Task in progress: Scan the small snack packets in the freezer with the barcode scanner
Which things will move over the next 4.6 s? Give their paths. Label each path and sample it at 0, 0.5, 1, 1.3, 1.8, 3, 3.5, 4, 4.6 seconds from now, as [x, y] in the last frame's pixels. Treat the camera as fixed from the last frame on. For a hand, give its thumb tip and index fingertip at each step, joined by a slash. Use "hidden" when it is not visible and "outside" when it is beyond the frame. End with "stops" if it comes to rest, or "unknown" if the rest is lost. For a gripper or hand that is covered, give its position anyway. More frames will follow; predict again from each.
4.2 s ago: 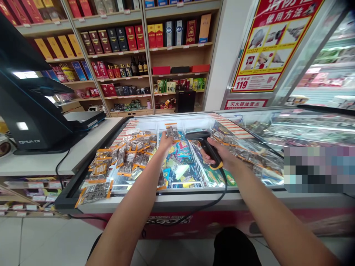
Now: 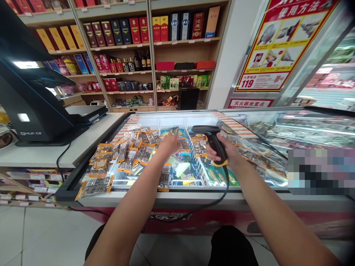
orange-edged clear snack packet: [182, 143] [189, 144] [189, 144] [189, 144] [189, 144] hidden hidden hidden hidden
orange-edged clear snack packet: [164, 177] [164, 177] [171, 158] [173, 128] [171, 127] [201, 146] [196, 143] [196, 143] hidden
orange-edged clear snack packet: hidden hidden hidden hidden hidden [154, 139] [154, 139] [152, 140] [172, 129]
left hand: [181, 145]/[180, 139] [178, 147]/[177, 146] [173, 167]/[169, 159] [172, 127]/[168, 126] [174, 130]/[168, 127] [198, 153]/[199, 146] [197, 146]/[189, 138] [162, 140]/[160, 139] [172, 131]/[168, 124]
right hand: [216, 133]/[216, 150] [216, 133]/[211, 144] [214, 134]/[213, 146] [214, 135]/[211, 147] [212, 137]/[206, 147] [214, 133]/[214, 147] [216, 133]/[219, 150] [219, 133]/[216, 145] [212, 136]/[206, 147]

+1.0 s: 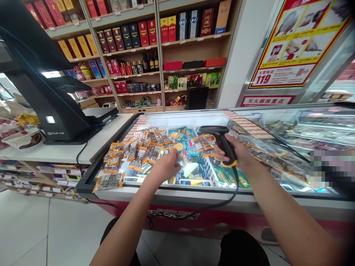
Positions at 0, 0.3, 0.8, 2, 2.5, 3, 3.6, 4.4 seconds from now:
orange-edged clear snack packet: [179, 158] [181, 129] [179, 127] [210, 146] [205, 143] [205, 143] hidden hidden
orange-edged clear snack packet: hidden hidden hidden [162, 139] [162, 139] [160, 140] [180, 129] [181, 128]
left hand: [181, 166]/[177, 159] [180, 128]/[175, 126] [182, 130]/[175, 127] [207, 153]/[207, 146] [205, 146]/[197, 139] [170, 140]/[168, 139] [180, 132]/[176, 125] [183, 131]/[174, 124]
right hand: [223, 134]/[222, 146] [223, 135]/[220, 147] [221, 137]/[214, 147] [223, 133]/[224, 148] [225, 133]/[229, 151] [228, 133]/[225, 145] [221, 137]/[215, 147] [221, 136]/[212, 147]

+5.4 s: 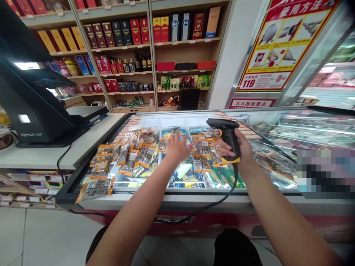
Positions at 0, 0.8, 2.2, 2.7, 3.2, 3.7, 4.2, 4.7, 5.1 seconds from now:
black and yellow barcode scanner: [229, 137] [217, 147] [236, 134] [233, 135] [206, 127] [195, 141] [193, 144] [210, 131] [234, 123]
orange-edged clear snack packet: [149, 137] hidden [201, 150] [201, 150] hidden hidden hidden hidden hidden
orange-edged clear snack packet: [145, 156] [145, 156] [145, 156] [145, 159] [170, 153] [155, 129] [158, 125] [181, 133] [201, 141]
right hand: [232, 127]/[220, 136] [218, 138]/[215, 151] [239, 125]/[228, 130] [235, 125]/[224, 133] [208, 120]/[199, 124] [189, 135]/[191, 141] [184, 138]/[187, 144] [209, 125]/[205, 129] [239, 120]/[233, 120]

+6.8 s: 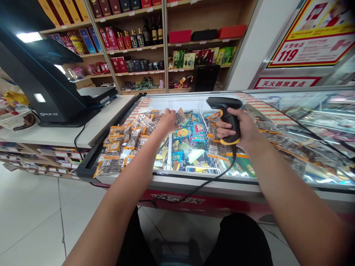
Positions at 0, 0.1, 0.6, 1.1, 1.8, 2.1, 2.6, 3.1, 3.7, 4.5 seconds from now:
black and yellow barcode scanner: [229, 117] [224, 121] [219, 124] [218, 125] [241, 111] [242, 111] [240, 111] [237, 112] [223, 124] [227, 121]
orange-edged clear snack packet: [180, 117] [181, 112] [183, 114] [184, 116] [203, 130] [211, 126] [216, 125] hidden hidden hidden
orange-edged clear snack packet: hidden hidden hidden hidden hidden [163, 119] [163, 119] [163, 120] [193, 120] [199, 120]
left hand: [177, 127]/[176, 117] [181, 124]/[176, 114] [190, 121]/[181, 117] [190, 124]/[182, 119] [198, 139]/[199, 132] [217, 140]/[214, 131] [233, 139]/[231, 129] [178, 123]/[173, 120] [190, 122]/[186, 119] [196, 120]/[195, 117]
right hand: [225, 110]/[222, 116] [219, 114]/[219, 120] [213, 116]/[212, 123] [213, 117]/[212, 124] [242, 101]/[236, 108] [242, 102]/[235, 108] [242, 104]/[232, 109] [237, 105]/[231, 110] [217, 115]/[220, 121] [221, 112]/[222, 119]

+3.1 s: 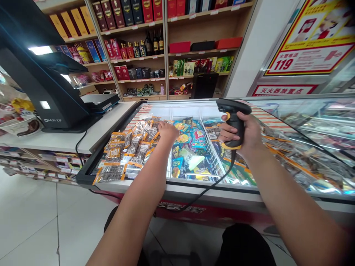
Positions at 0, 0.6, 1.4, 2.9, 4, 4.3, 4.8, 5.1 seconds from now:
black and yellow barcode scanner: [234, 120] [222, 131] [225, 128] [232, 124] [223, 130] [226, 128] [230, 125] [230, 125]
orange-edged clear snack packet: [163, 127] [192, 127] [198, 127] [212, 134] hidden hidden hidden hidden
orange-edged clear snack packet: hidden hidden hidden [190, 130] [195, 120] [196, 124] [210, 133] [210, 131]
left hand: [178, 130]/[173, 126] [190, 128]/[186, 125] [195, 127]/[195, 123] [193, 132]/[188, 127] [194, 125]/[192, 118] [195, 125]/[192, 118] [204, 137]/[205, 133] [180, 125]/[171, 118]
right hand: [234, 113]/[228, 118] [215, 122]/[218, 128] [219, 119]/[220, 126] [225, 116]/[224, 121] [215, 123]/[217, 130] [218, 120]/[219, 127] [224, 117]/[222, 123] [224, 118]/[222, 123]

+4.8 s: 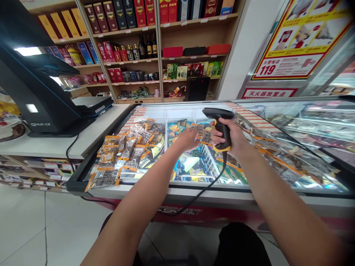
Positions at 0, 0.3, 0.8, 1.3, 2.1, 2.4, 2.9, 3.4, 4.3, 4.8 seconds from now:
black and yellow barcode scanner: [222, 127] [222, 127] [221, 128] [220, 129] [217, 131] [219, 129] [220, 128] [220, 129] [211, 136] [206, 138]
orange-edged clear snack packet: [156, 130] [157, 130] [174, 134] [190, 136] [191, 121] [191, 123] [198, 130] [199, 132] hidden hidden
orange-edged clear snack packet: hidden hidden hidden hidden hidden hidden [154, 136] [168, 135] [172, 116] [173, 121]
left hand: [198, 139]/[199, 135] [175, 127]/[166, 121] [178, 129]/[177, 126] [188, 138]/[182, 128] [187, 127]/[186, 125] [189, 127]/[187, 124] [200, 140]/[194, 133] [183, 135]/[180, 131] [171, 114]/[168, 115] [174, 117]/[173, 115]
right hand: [216, 119]/[214, 125] [216, 120]/[214, 125] [214, 121]/[214, 126] [213, 121]/[216, 128] [210, 124]/[210, 131] [212, 122]/[211, 129] [214, 121]/[214, 127] [214, 121]/[218, 128] [203, 133]/[207, 137] [196, 137]/[204, 142]

